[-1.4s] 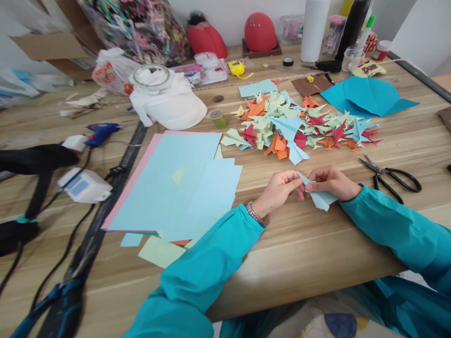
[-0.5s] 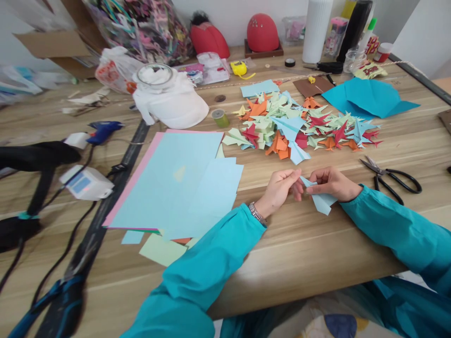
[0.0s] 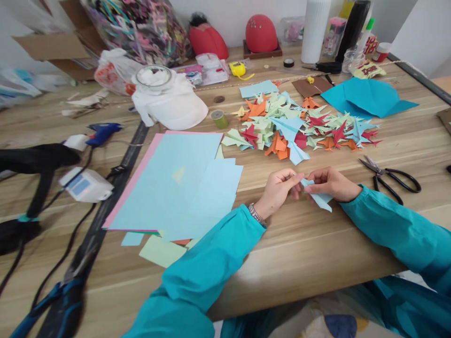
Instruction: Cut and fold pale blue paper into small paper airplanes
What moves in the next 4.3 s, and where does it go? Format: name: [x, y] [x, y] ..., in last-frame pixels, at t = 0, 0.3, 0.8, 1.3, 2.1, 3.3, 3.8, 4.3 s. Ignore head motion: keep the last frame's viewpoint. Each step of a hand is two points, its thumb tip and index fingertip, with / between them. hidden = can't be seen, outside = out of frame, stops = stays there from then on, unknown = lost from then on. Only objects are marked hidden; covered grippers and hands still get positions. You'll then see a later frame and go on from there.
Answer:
pale blue folded paper airplane: [317, 195] [314, 190] [304, 165] [315, 169] [310, 176] [311, 174] [312, 178] [309, 181]
left hand: [307, 174]/[299, 186] [307, 175]/[300, 182] [297, 166]/[292, 174] [308, 177]/[301, 184] [315, 190]/[308, 199] [318, 190]/[313, 197] [319, 192]/[312, 200] [317, 188]/[310, 197]
right hand: [304, 191]/[306, 190] [304, 190]/[306, 189] [319, 173]/[307, 169] [310, 180]/[308, 179] [311, 185]/[311, 186] [306, 185]/[313, 189] [313, 170]/[317, 190] [310, 173]/[316, 189]

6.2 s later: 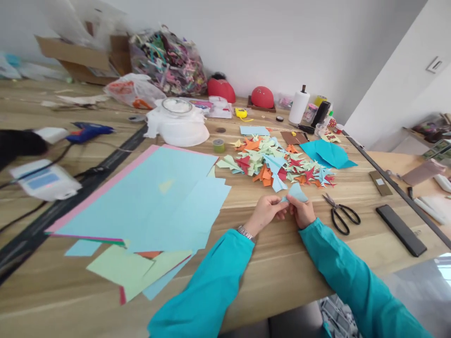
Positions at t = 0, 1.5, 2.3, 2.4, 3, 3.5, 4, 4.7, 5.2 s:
pale blue folded paper airplane: [296, 193] [296, 193] [296, 194] [295, 193] [297, 192] [295, 196] [297, 195] [296, 194] [284, 200]
left hand: [292, 202]/[286, 209] [285, 195]/[280, 204] [285, 198]/[282, 203] [285, 198]/[281, 203] [285, 198]/[281, 203] [289, 201]/[285, 206] [289, 199]/[284, 206] [290, 206]/[285, 199] [298, 211]/[290, 198]
right hand: [287, 195]/[292, 206] [298, 186]/[295, 194] [298, 187]/[295, 194] [298, 187]/[295, 194] [307, 183]/[295, 192] [283, 202]/[287, 208] [287, 197]/[288, 203] [289, 197]/[293, 205] [287, 205]/[284, 200]

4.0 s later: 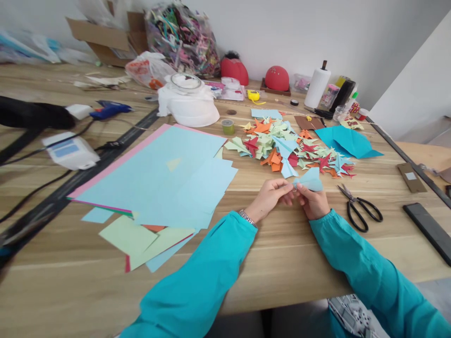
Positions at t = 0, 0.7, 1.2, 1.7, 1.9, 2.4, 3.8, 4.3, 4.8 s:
pale blue folded paper airplane: [309, 181] [307, 181] [294, 187] [281, 176] [282, 179] [281, 184] [283, 188] [284, 190] [287, 205]
left hand: [298, 185]/[293, 194] [299, 194]/[295, 186] [308, 200]/[300, 184] [289, 180]/[286, 179] [293, 184]/[289, 183] [296, 191]/[291, 192] [296, 194]/[293, 189] [297, 194]/[294, 191] [288, 178]/[298, 194]
right hand: [296, 183]/[298, 190] [299, 184]/[303, 193] [296, 193]/[293, 187] [298, 183]/[300, 182] [294, 186]/[295, 185] [294, 191]/[296, 193] [296, 192]/[300, 191] [296, 193]/[298, 190] [300, 195]/[302, 194]

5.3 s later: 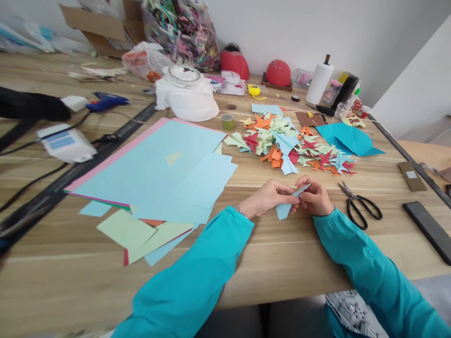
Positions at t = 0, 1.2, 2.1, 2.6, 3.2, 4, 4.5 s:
pale blue folded paper airplane: [289, 203] [290, 192] [288, 192] [289, 193] [285, 198] [282, 201] [282, 201]
left hand: [304, 203]/[301, 204] [302, 192]/[300, 198] [300, 184]/[300, 196] [303, 188]/[300, 196] stops
right hand: [296, 195]/[298, 188] [294, 189]/[298, 191] [297, 186]/[297, 188] [296, 187]/[298, 189] [298, 185]/[296, 182] stops

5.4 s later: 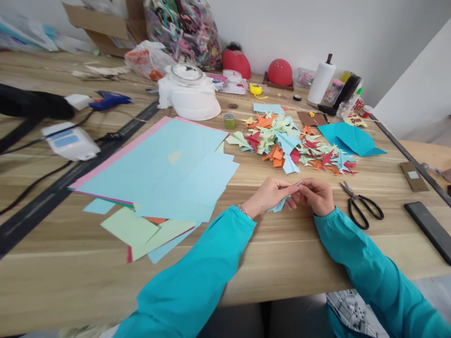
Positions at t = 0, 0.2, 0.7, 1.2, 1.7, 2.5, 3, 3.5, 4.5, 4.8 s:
pale blue folded paper airplane: [281, 203] [281, 203] [279, 204] [274, 209] [291, 186] stops
left hand: [305, 188]/[300, 199] [306, 188]/[299, 199] [306, 188]/[298, 200] [305, 189]/[297, 202] [302, 189]/[300, 190] [290, 186]/[292, 187] [289, 186]/[290, 188] [288, 185]/[288, 188] [292, 189]/[295, 184] [290, 187]/[292, 186]

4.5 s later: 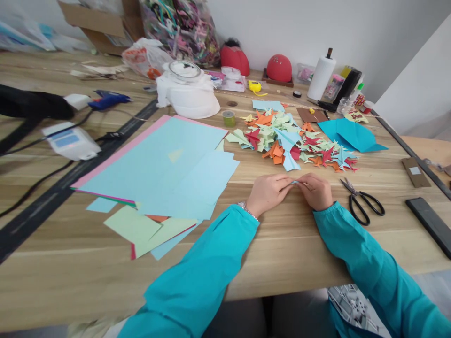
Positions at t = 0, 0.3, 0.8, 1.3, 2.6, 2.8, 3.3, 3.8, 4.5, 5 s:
left hand: [293, 186]/[295, 181] [290, 184]/[293, 183] [290, 183]/[291, 185] [288, 184]/[289, 185] [288, 184]/[290, 185] [288, 184]/[290, 185] [290, 184]/[292, 184] [290, 182]/[290, 179] [290, 185]/[288, 189] [291, 183]/[291, 179]

